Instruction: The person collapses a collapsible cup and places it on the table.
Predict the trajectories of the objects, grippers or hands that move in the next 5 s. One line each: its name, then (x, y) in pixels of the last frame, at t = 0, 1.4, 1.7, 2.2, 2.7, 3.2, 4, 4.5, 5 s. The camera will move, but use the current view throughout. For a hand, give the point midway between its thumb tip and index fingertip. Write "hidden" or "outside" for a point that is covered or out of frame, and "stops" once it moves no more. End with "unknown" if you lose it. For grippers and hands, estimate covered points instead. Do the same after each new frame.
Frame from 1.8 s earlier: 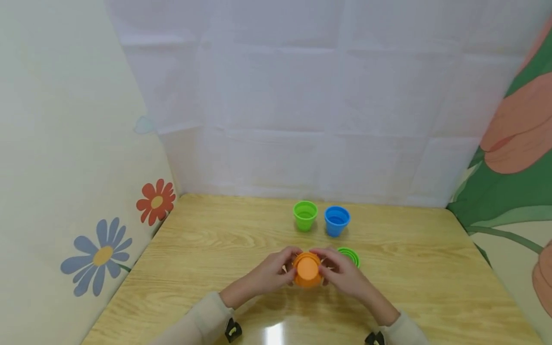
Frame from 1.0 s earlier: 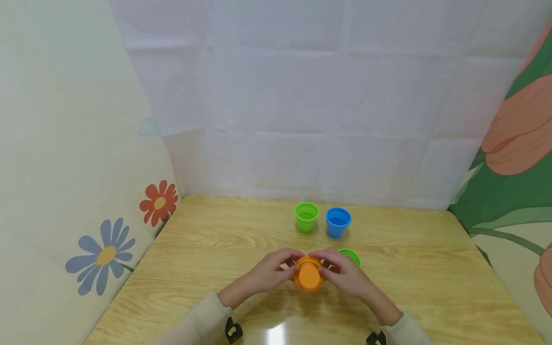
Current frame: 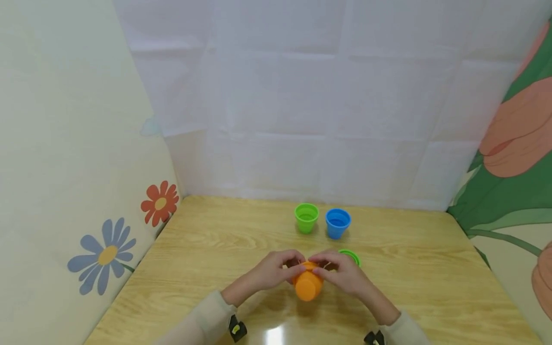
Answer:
orange collapsible cup: (308, 281) (308, 277) (309, 273) (313, 284) (310, 269) (312, 272) (310, 263) stops
left hand: (288, 264) (290, 262) (288, 258) (292, 270) (287, 255) (288, 258) (285, 251) (286, 252) (289, 257)
right hand: (293, 262) (297, 257) (298, 255) (296, 258) (300, 251) (299, 254) (301, 248) (301, 250) (299, 253)

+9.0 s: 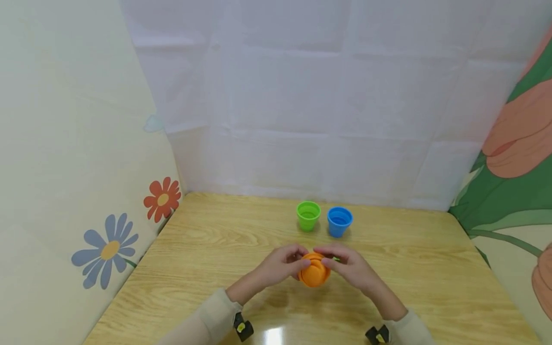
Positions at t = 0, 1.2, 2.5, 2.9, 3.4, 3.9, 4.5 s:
orange collapsible cup: (314, 269) (309, 260) (309, 269) (311, 266) (312, 264) (312, 264) (310, 257)

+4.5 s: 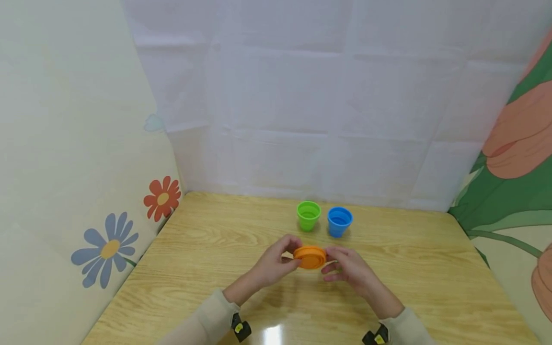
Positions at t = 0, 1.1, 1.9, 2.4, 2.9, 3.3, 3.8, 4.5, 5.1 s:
left hand: (285, 252) (291, 268) (289, 269) (285, 253) (280, 241) (280, 243) (277, 240) (275, 243) (275, 247)
right hand: (304, 249) (304, 249) (305, 250) (306, 248) (304, 244) (299, 241) (295, 238) (292, 242) (290, 243)

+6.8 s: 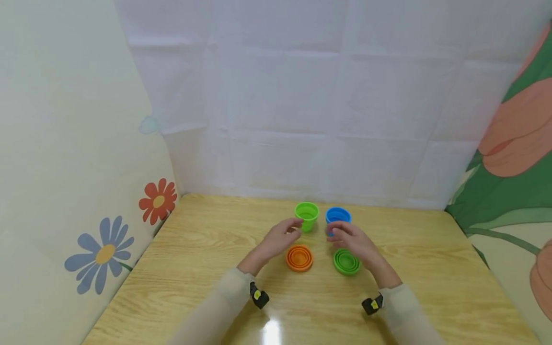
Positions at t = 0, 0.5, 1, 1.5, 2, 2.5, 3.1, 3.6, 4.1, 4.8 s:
blue collapsible cup: (338, 219) (338, 219) (337, 222) (338, 221) (337, 221) (331, 228) (318, 251) (312, 276) (311, 277) (311, 269)
left hand: (285, 225) (307, 219) (315, 222) (316, 222) (320, 214) (312, 217) (298, 237) (291, 261) (290, 262) (287, 256)
right hand: (312, 226) (327, 216) (325, 218) (324, 222) (327, 215) (322, 216) (308, 238) (299, 261) stops

